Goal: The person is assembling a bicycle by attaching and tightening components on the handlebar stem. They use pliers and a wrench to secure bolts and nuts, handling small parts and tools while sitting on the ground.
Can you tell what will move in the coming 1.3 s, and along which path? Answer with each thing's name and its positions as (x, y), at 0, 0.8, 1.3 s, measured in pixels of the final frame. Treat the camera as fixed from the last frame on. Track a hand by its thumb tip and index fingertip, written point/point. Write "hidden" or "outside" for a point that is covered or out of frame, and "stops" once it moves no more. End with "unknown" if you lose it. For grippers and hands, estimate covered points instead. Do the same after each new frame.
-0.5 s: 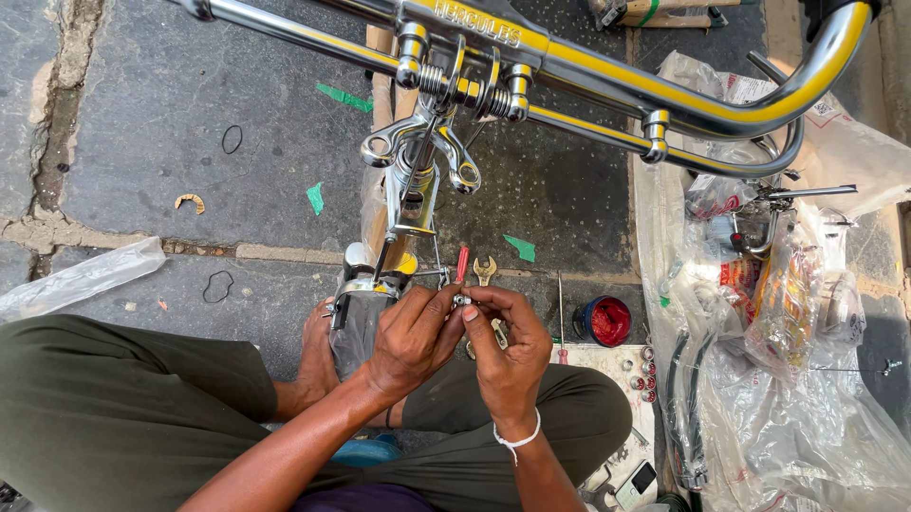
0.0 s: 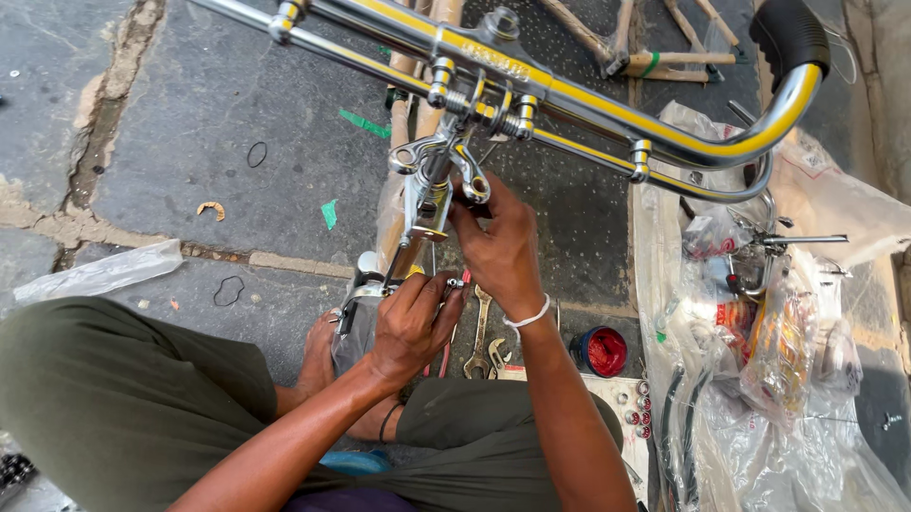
thin metal brake rod: (480, 162) (481, 200) (479, 198)
right hand: (450, 203)/(451, 185) (462, 239)/(460, 237) (456, 237)/(460, 228)

